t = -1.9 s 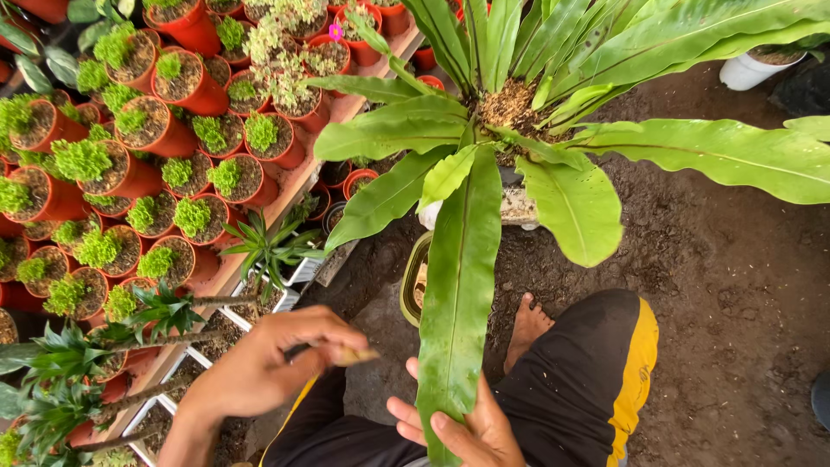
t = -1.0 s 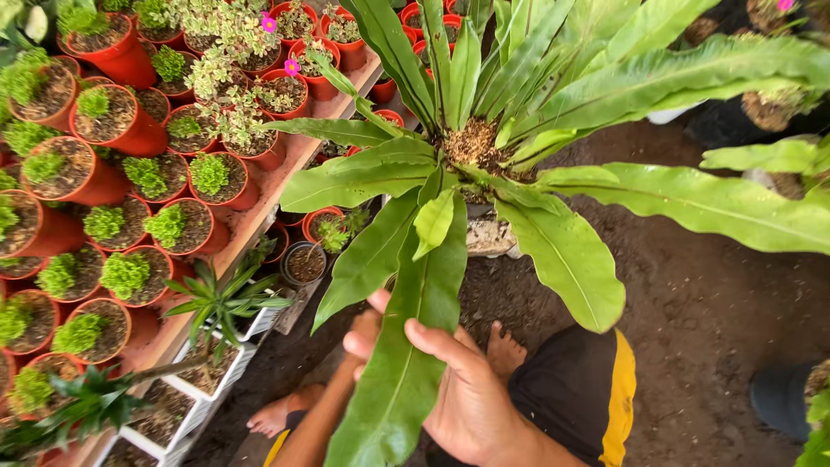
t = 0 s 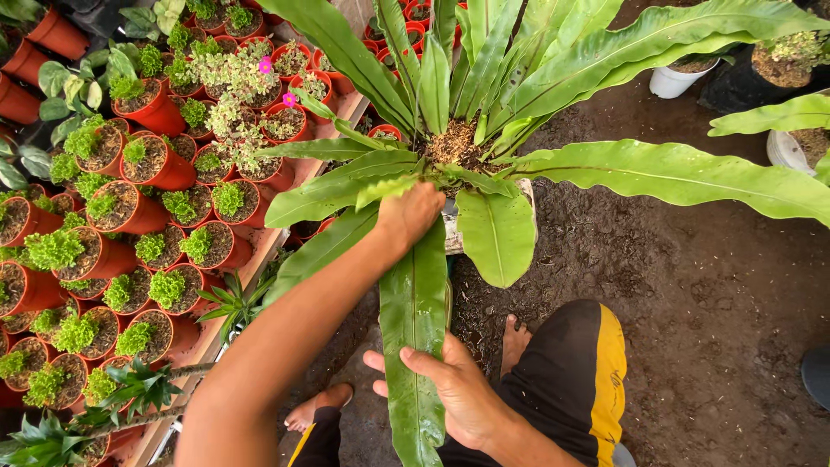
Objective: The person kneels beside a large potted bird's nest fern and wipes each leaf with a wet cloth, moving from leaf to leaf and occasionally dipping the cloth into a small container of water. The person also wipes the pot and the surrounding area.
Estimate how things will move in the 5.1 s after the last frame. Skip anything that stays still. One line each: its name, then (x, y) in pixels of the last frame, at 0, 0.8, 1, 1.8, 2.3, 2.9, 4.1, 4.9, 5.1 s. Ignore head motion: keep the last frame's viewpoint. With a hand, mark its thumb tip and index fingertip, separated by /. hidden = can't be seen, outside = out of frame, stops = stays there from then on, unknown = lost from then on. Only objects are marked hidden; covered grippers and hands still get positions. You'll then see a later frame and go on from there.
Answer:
potted bird's nest fern: (455, 150) (453, 150) (445, 152) (438, 160) (440, 159) (436, 161) (410, 164) (393, 177) (392, 181)
small tan wiping cloth: hidden hidden hidden hidden (461, 320) (456, 390) hidden (437, 298) (454, 195)
left hand: (433, 199)/(429, 204) (417, 212)/(414, 211) (419, 181)/(416, 187) (433, 236)/(437, 234) (423, 323)/(451, 321) (431, 424)/(452, 399) (374, 326)/(385, 322) (431, 299)/(435, 290) (450, 212)/(443, 194)
right hand: (406, 351)/(396, 329) (408, 346)/(397, 324) (413, 345)/(398, 320) (429, 367)/(412, 333) (430, 370)/(420, 338) (474, 358)/(440, 329) (400, 329)/(391, 276) (526, 68)/(521, 69) (528, 76)/(520, 82)

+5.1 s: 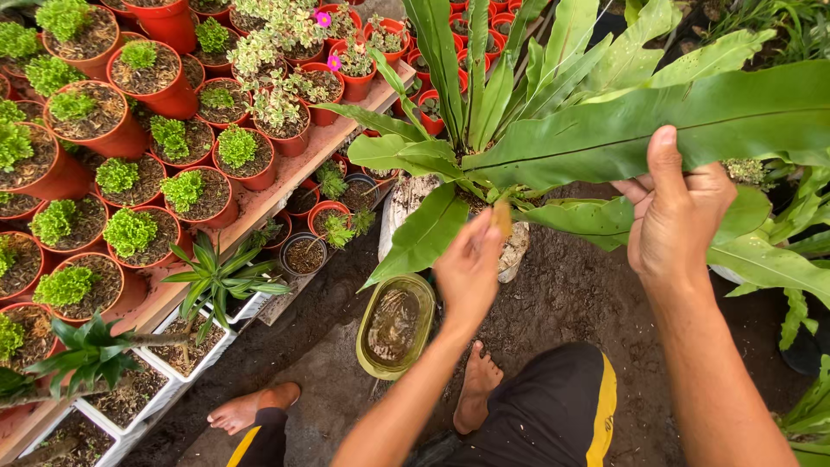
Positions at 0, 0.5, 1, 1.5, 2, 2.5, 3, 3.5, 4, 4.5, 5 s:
potted bird's nest fern: (482, 188) (492, 179) (489, 181) (494, 174) (498, 168) (503, 165) (498, 178) (502, 180) (501, 177) (509, 180) (515, 181)
small tan wiping cloth: (502, 217) (532, 152) (494, 156) (469, 156) (524, 141) (484, 153) (556, 144) (529, 158) (546, 144) (575, 142) (577, 145)
left hand: (495, 232)/(488, 213) (524, 178)/(520, 163) (504, 180)/(500, 158) (474, 175)/(470, 160) (507, 154)/(509, 137) (478, 165)/(481, 153) (541, 164)/(550, 145) (533, 175)/(531, 157) (547, 161)/(547, 140) (573, 155)/(577, 135) (580, 163)/(587, 139)
right hand: (667, 132)/(647, 133) (678, 136)/(661, 132) (685, 146)/(668, 140) (681, 156)/(665, 151) (688, 158)/(670, 150) (689, 157)/(672, 149) (697, 156)/(678, 145) (700, 157)/(679, 148) (691, 161)/(683, 150) (759, 150)/(711, 129) (789, 151)/(724, 124)

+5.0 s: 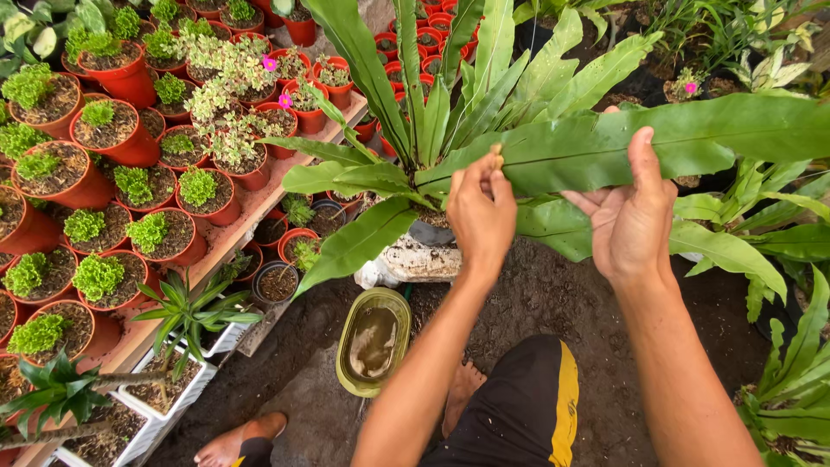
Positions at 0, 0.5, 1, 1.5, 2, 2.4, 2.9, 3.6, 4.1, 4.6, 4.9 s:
potted bird's nest fern: (434, 189) (432, 190) (417, 199) (417, 186) (420, 190) (420, 187) (426, 188) (433, 189) (434, 191) (434, 183) (422, 182)
small tan wiping cloth: (495, 152) (495, 177) (451, 231) (419, 270) (603, 153) (470, 149) (482, 143) (670, 113) (648, 149) (445, 239) hidden
left hand: (501, 168)/(503, 146) (493, 190)/(496, 170) (377, 348)/(378, 347) (412, 277)/(409, 267) (570, 197)/(576, 178) (468, 169)/(474, 147) (473, 156)/(482, 138) (633, 173)/(633, 134) (631, 189)/(602, 132) (436, 246)/(441, 241) (386, 354)/(392, 347)
right hand: (648, 138)/(605, 121) (666, 138)/(613, 117) (655, 161)/(622, 126) (639, 136)/(597, 106) (646, 126)/(606, 102) (656, 133)/(612, 104) (663, 139)/(617, 107) (698, 125)/(637, 106) (699, 123)/(638, 82) (552, 217)/(618, 110) (455, 405)/(536, 275)

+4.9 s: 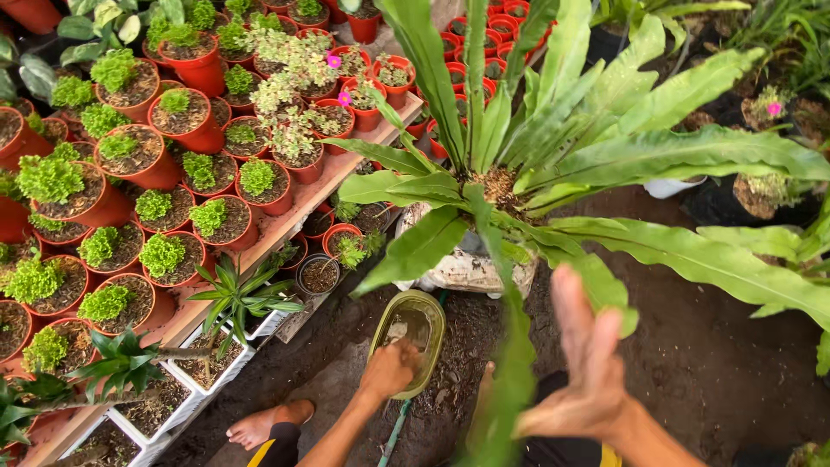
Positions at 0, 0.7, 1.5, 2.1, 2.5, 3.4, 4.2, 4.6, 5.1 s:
potted bird's nest fern: (490, 195) (470, 185) (482, 187) (496, 184) (500, 185) (497, 194) (493, 196) stops
small tan wiping cloth: hidden hidden hidden hidden hidden hidden (488, 175) (488, 168) (525, 157)
left hand: (419, 359)/(424, 353) (415, 348)/(413, 339) (473, 161)/(465, 153) (472, 183)/(467, 179) (471, 192)/(465, 185) (479, 193)/(471, 182) (482, 166)/(478, 167) (482, 167)/(472, 155) (527, 147)/(510, 136)
right hand: (502, 432)/(615, 309) (492, 227)/(510, 203) (528, 167)/(541, 161) (552, 154)/(546, 167) (549, 151)/(544, 158) (556, 157)/(558, 155) (570, 163)/(549, 192) stops

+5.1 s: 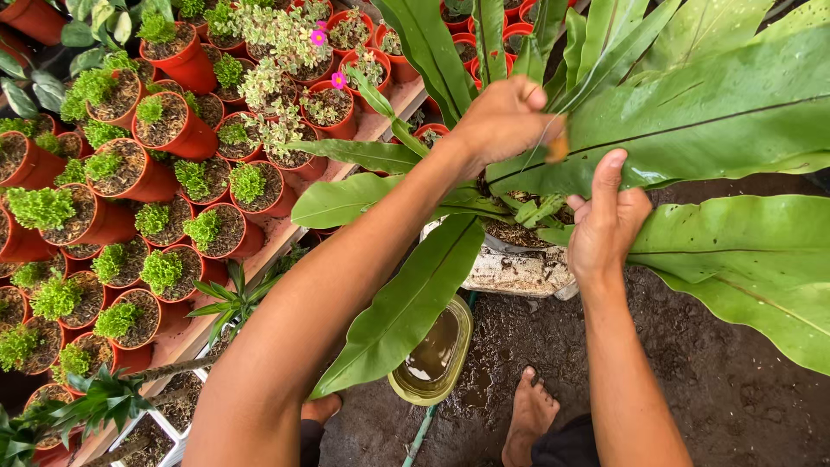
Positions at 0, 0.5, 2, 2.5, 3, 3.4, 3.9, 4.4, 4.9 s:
potted bird's nest fern: (512, 197) (504, 199) (515, 186) (506, 183) (527, 183) stops
left hand: (559, 129)/(537, 114) (456, 114)/(438, 109) (432, 361)/(425, 356) (221, 286)/(230, 265) (456, 245)/(450, 244) (479, 203)/(472, 207) (466, 214)/(455, 217) (446, 237)/(434, 235) (444, 231)/(432, 228)
right hand: (620, 158)/(589, 196) (598, 163)/(579, 209) (467, 265)/(443, 275) (469, 267)/(429, 261) (493, 252)/(434, 236) (482, 247)/(430, 236) (481, 254)/(434, 239) (471, 259)/(429, 247) (475, 258)/(435, 247)

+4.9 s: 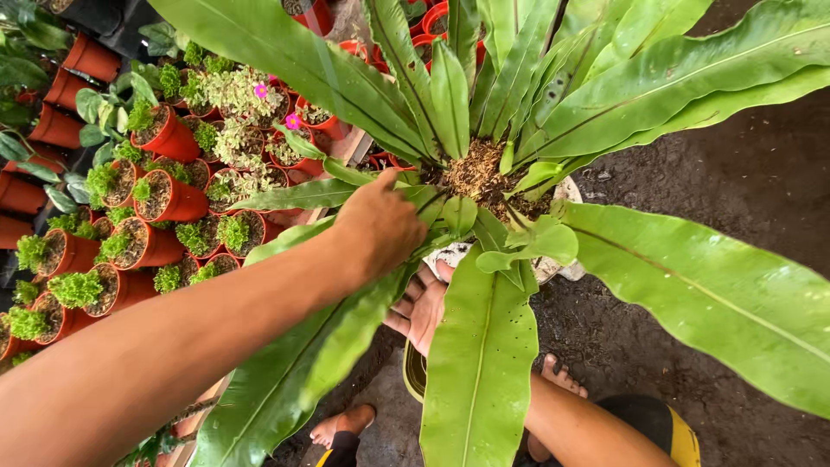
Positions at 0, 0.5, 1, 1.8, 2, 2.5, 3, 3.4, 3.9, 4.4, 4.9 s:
potted bird's nest fern: (476, 176) (476, 176) (468, 177) (480, 174) (482, 173) (495, 166) (478, 172) (468, 177) (472, 182) (457, 184) (461, 184)
small tan wiping cloth: hidden hidden hidden hidden hidden (452, 441) (447, 437) (447, 437) (425, 400) (399, 357) (458, 285)
left hand: (402, 243)/(392, 242) (434, 224)/(429, 222) (438, 207)/(428, 213) outside outside (447, 450)/(446, 436) (438, 445)/(438, 434) (438, 443)/(438, 430) (450, 356)/(451, 347) (390, 362)/(393, 346) (433, 309)/(457, 291)
right hand: (443, 261)/(403, 258) (451, 257)/(413, 254) (446, 262)/(420, 265) (473, 254)/(475, 247) (480, 232)/(492, 224) (490, 217)/(519, 230) (529, 208)/(542, 199) (546, 194)/(551, 183) (555, 267)/(544, 255) (456, 288)/(439, 279) (458, 324)/(460, 277)

